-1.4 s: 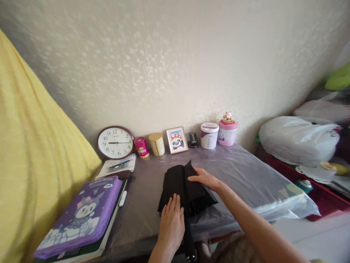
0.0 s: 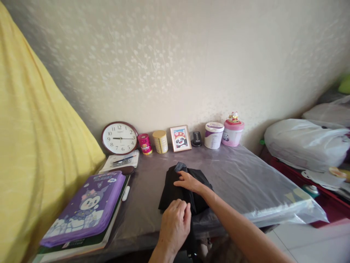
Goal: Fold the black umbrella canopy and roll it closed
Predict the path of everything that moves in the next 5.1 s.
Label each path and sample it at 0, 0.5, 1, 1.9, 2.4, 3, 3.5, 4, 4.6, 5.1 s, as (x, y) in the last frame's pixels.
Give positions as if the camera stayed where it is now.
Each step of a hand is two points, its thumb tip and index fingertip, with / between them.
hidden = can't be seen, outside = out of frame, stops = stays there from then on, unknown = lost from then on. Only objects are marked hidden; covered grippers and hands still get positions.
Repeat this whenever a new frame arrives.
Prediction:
left hand: (186, 204)/(187, 213) (200, 212)/(199, 199) (197, 210)/(192, 196) (195, 212)/(191, 194) (191, 214)/(187, 194) (185, 215)/(186, 194) (184, 214)/(185, 194) (184, 214)/(184, 194) (181, 214)/(178, 196) (180, 212)/(178, 202)
right hand: (174, 184)/(176, 173) (172, 184)/(171, 178) (176, 187)/(170, 188) (174, 182)/(172, 183) (180, 177)/(176, 176) (200, 171)/(202, 170) (197, 171)/(200, 177) (192, 170)/(192, 170) (178, 168)/(177, 167) (171, 173)/(171, 171)

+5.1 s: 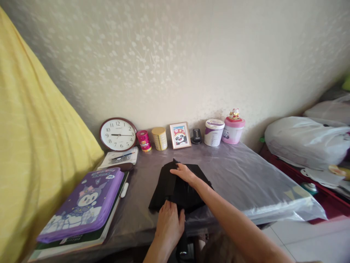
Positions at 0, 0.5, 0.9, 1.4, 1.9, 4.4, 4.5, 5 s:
black folding umbrella: (180, 189) (180, 189) (180, 190) (178, 189) (177, 189) (182, 190) (182, 191) (191, 190)
left hand: (179, 209)/(177, 199) (186, 203)/(189, 207) (190, 203)/(186, 190) (187, 204)/(184, 189) (186, 204)/(184, 189) (177, 217)/(161, 194) (179, 216)/(163, 193) (180, 216)/(173, 192)
right hand: (170, 170)/(171, 168) (169, 172)/(170, 167) (168, 172)/(167, 169) (174, 174)/(171, 171) (169, 173)/(168, 174) (184, 186)/(182, 182) (182, 190)/(181, 190) (200, 165)/(196, 167)

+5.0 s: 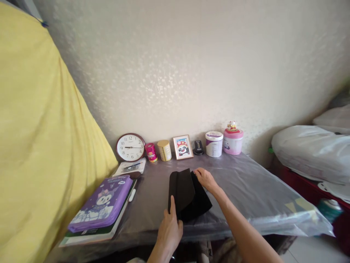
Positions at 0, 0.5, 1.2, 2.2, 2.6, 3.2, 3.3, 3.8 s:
black folding umbrella: (186, 197) (186, 198) (182, 199) stops
left hand: (176, 220)/(171, 197) (177, 224)/(167, 199) (175, 228)/(171, 212) (169, 211)/(171, 214) (175, 224)/(172, 204) (173, 227)/(170, 205) stops
right hand: (196, 173)/(192, 175) (186, 185)/(187, 184) (163, 186)/(163, 180) (163, 193)/(160, 191) (162, 194)/(158, 193) (163, 196)/(158, 196) (165, 197)/(159, 198) (167, 184)/(165, 185)

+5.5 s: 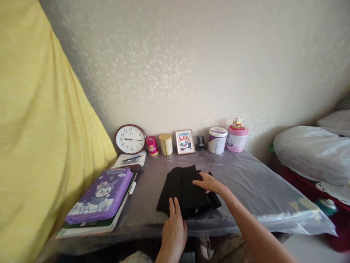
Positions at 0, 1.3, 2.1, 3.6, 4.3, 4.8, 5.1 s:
left hand: (179, 221)/(176, 199) (179, 221)/(176, 207) (178, 216)/(176, 198) stops

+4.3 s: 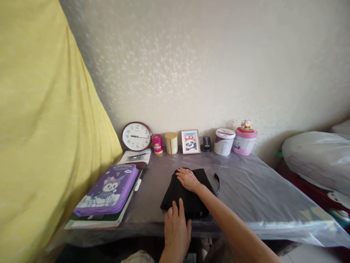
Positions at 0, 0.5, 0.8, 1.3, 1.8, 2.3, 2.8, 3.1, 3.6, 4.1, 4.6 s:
left hand: (184, 218)/(180, 199) (185, 220)/(180, 200) (184, 217)/(181, 198) (184, 217)/(181, 199) (186, 223)/(179, 200) (185, 222)/(178, 207) (182, 219)/(177, 209) (182, 206)/(183, 207) (190, 215)/(184, 196) stops
right hand: (179, 177)/(175, 176) (201, 168)/(199, 166) (202, 175)/(204, 178) (206, 185)/(206, 182) (192, 171)/(191, 171) (177, 174)/(177, 173) (172, 178)/(172, 177) (172, 180)/(172, 178) (177, 183)/(173, 183) (175, 179)/(171, 177) (173, 181)/(171, 183)

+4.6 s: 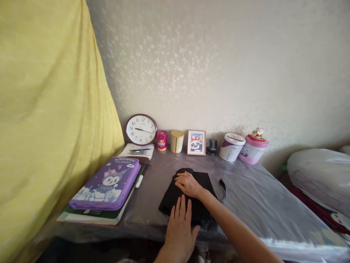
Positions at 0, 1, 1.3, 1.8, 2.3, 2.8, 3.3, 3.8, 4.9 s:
left hand: (196, 225)/(190, 201) (195, 224)/(190, 201) (195, 224)/(189, 201) (194, 225)/(188, 201) (192, 228)/(184, 204) (191, 229)/(183, 206) (190, 230)/(184, 211) (186, 212)/(186, 221) (195, 221)/(190, 201)
right hand: (178, 183)/(175, 184) (207, 180)/(208, 179) (205, 190)/(208, 188) (205, 182)/(206, 184) (190, 176)/(188, 175) (181, 179)/(180, 178) (179, 180)/(177, 179) (178, 187)/(173, 183) (179, 184)/(174, 185)

